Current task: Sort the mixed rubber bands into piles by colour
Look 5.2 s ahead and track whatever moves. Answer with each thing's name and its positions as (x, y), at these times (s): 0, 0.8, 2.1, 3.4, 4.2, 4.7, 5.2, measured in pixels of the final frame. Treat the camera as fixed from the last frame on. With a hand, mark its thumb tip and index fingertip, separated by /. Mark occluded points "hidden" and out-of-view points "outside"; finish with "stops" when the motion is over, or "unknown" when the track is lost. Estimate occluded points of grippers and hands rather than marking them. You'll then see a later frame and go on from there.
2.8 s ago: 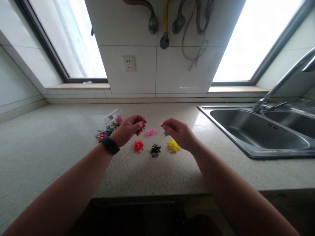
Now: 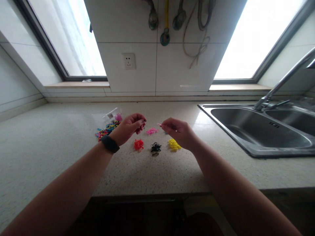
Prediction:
pale pink rubber band: (159, 125) (156, 133) hidden (153, 135) stops
black rubber band: hidden hidden hidden (163, 118) (162, 119) (157, 123) (158, 123)
red rubber band: (143, 126) (145, 126) hidden (161, 118) (160, 119) (156, 123) (155, 123)
left hand: (145, 121)/(145, 121) (147, 122)/(146, 122) (150, 124)/(150, 123) (149, 123)/(149, 122) (152, 126)/(151, 124) (153, 127)/(156, 124) (151, 125)/(152, 123)
right hand: (162, 127)/(162, 130) (157, 133)/(158, 132) (150, 133)/(149, 131) (164, 116)/(166, 118) (163, 118)/(165, 119) (158, 122)/(160, 123) (159, 122)/(160, 122)

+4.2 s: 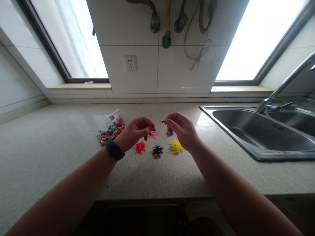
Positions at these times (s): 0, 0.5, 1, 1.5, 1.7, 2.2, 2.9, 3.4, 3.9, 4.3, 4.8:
black rubber band: (164, 122) (159, 126) (160, 125) (162, 125) (162, 125) (160, 127) (160, 127) (160, 129) (159, 130) (157, 134) (156, 147)
red rubber band: (162, 122) (158, 126) (157, 125) (156, 125) (155, 125) (155, 124) (152, 124) (152, 123) (152, 123) (152, 123) (154, 125)
right hand: (166, 120)/(167, 122) (160, 125)/(162, 125) (161, 124)/(162, 125) (164, 121)/(163, 125) (164, 122)/(163, 126) (162, 124)/(162, 125) (162, 128)/(159, 125) (161, 131)/(159, 127) (161, 132)/(159, 128) (159, 135)/(158, 134) (159, 147)/(156, 146)

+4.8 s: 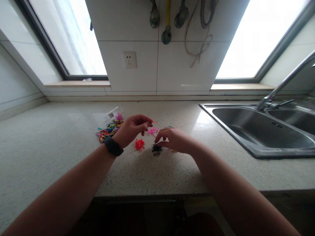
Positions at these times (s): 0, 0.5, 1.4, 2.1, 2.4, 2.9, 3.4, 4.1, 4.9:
red rubber band: (154, 122) (156, 123) (156, 124) (151, 120) (150, 118) (148, 117) (148, 117) (148, 118) (155, 121)
black rubber band: hidden hidden (156, 126) (162, 120) (164, 122) (164, 120) (163, 120) (161, 143) hidden
left hand: (151, 125)/(152, 123) (153, 126)/(155, 125) (154, 127)/(154, 126) (150, 122)/(149, 121) (148, 121)/(148, 120) (146, 120)/(146, 118) (146, 120)/(146, 118) (147, 122)/(147, 120) (151, 125)/(151, 123)
right hand: (158, 144)/(155, 144) (157, 129)/(160, 129) (156, 125)/(156, 126) (164, 120)/(165, 121) (164, 121)/(165, 123) (165, 121)/(166, 126) (165, 123)/(165, 129) (162, 141)/(162, 142) (159, 130)/(159, 130)

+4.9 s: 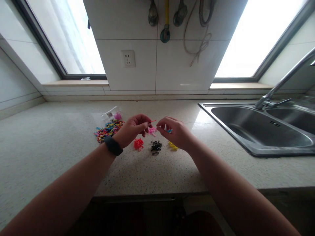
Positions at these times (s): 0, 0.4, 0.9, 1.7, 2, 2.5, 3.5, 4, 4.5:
red rubber band: (154, 121) (154, 124) (154, 126) (151, 121) (152, 122) (152, 122) (143, 130) (137, 140) hidden
black rubber band: hidden hidden (154, 128) (164, 117) (163, 119) (161, 121) (160, 123) (160, 126) (159, 129)
left hand: (150, 124)/(150, 122) (154, 127)/(153, 127) (155, 129)/(154, 130) (148, 122)/(149, 123) (148, 121)/(149, 124) (148, 122)/(149, 126) (141, 130)/(140, 133) (136, 138)/(136, 140) (137, 135)/(137, 137)
right hand: (158, 129)/(158, 129) (157, 129)/(153, 124) (156, 129)/(155, 129) (167, 118)/(167, 118) (166, 120)/(165, 120) (164, 122)/(164, 122) (163, 124)/(162, 125) (163, 126)/(162, 127) (161, 129)/(161, 129)

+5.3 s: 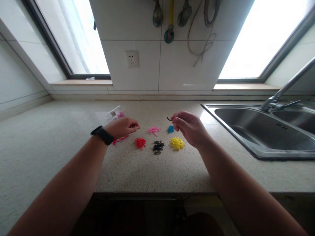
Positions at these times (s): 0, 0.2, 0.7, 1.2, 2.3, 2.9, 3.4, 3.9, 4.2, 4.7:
black rubber band: (169, 119) (166, 123) (158, 142) (159, 145) hidden hidden hidden hidden hidden hidden
left hand: (139, 129)/(138, 130) (138, 127)/(136, 127) (138, 127)/(136, 128) (137, 126)/(136, 127) (128, 123)/(130, 122) (132, 126)/(135, 124) (134, 125)/(137, 123) (133, 129)/(136, 126) (132, 130)/(135, 127) (131, 130)/(133, 130)
right hand: (173, 119)/(171, 119) (167, 123)/(167, 124) (160, 143)/(160, 143) (160, 146)/(160, 143) (167, 134)/(167, 134) stops

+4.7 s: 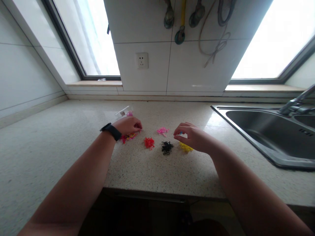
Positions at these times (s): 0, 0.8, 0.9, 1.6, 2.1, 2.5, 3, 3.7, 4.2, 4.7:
pale pink rubber band: (141, 130) (164, 128) (167, 129) (166, 122) (171, 124) stops
pink rubber band: (140, 130) (162, 129) (165, 130) (165, 124) stops
left hand: (140, 130)/(141, 130) (162, 129)/(162, 129) (164, 131)/(164, 130) (163, 126)/(164, 126) stops
right hand: (175, 137)/(175, 137) (174, 130)/(172, 126) (172, 131)/(169, 126) (174, 127)/(174, 127) (176, 125)/(177, 125) stops

